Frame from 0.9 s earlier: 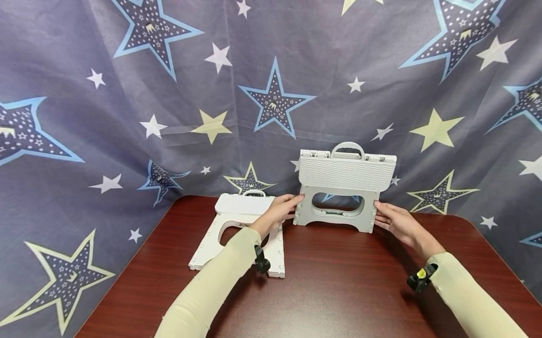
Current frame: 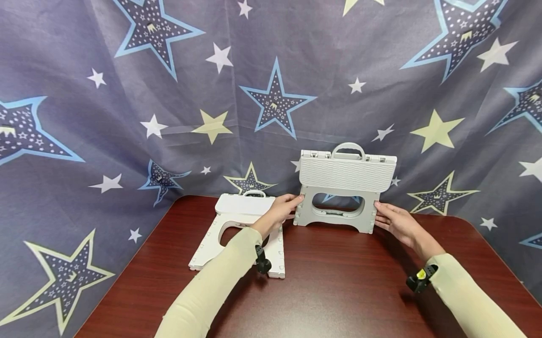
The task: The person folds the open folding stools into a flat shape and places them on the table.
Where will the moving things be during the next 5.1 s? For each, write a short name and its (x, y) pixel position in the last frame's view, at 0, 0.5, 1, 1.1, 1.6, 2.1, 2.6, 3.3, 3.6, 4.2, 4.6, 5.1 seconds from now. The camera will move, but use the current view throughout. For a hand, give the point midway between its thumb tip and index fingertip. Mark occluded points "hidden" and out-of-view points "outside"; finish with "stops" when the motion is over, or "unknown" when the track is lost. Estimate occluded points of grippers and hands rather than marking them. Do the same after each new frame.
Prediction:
pale green folding stool: (342, 190) (343, 190) (343, 190) (342, 190) (341, 191) (339, 193) (339, 195) (337, 200) (336, 202) (337, 208) stops
left hand: (296, 198) (296, 198) (297, 200) (296, 200) (292, 201) (291, 208) (293, 216) (288, 226) (288, 228) (288, 232) stops
right hand: (365, 204) (366, 205) (367, 206) (367, 206) (366, 208) (366, 213) (366, 219) (365, 228) (365, 229) (366, 237) stops

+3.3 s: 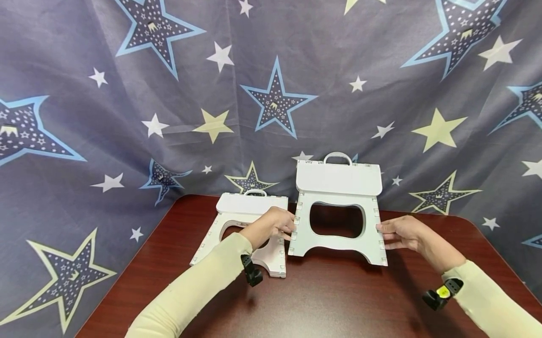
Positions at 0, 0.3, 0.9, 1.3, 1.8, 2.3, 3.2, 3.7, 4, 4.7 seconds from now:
pale green folding stool: (338, 199) (337, 201) (337, 207) (336, 208) (336, 210) (334, 211) (333, 215) (334, 218) stops
left hand: (289, 225) (288, 228) (289, 231) (288, 232) (286, 232) (285, 232) (287, 239) (288, 242) stops
right hand: (366, 228) (366, 229) (366, 236) (367, 236) (366, 236) (366, 237) (364, 240) (363, 242) stops

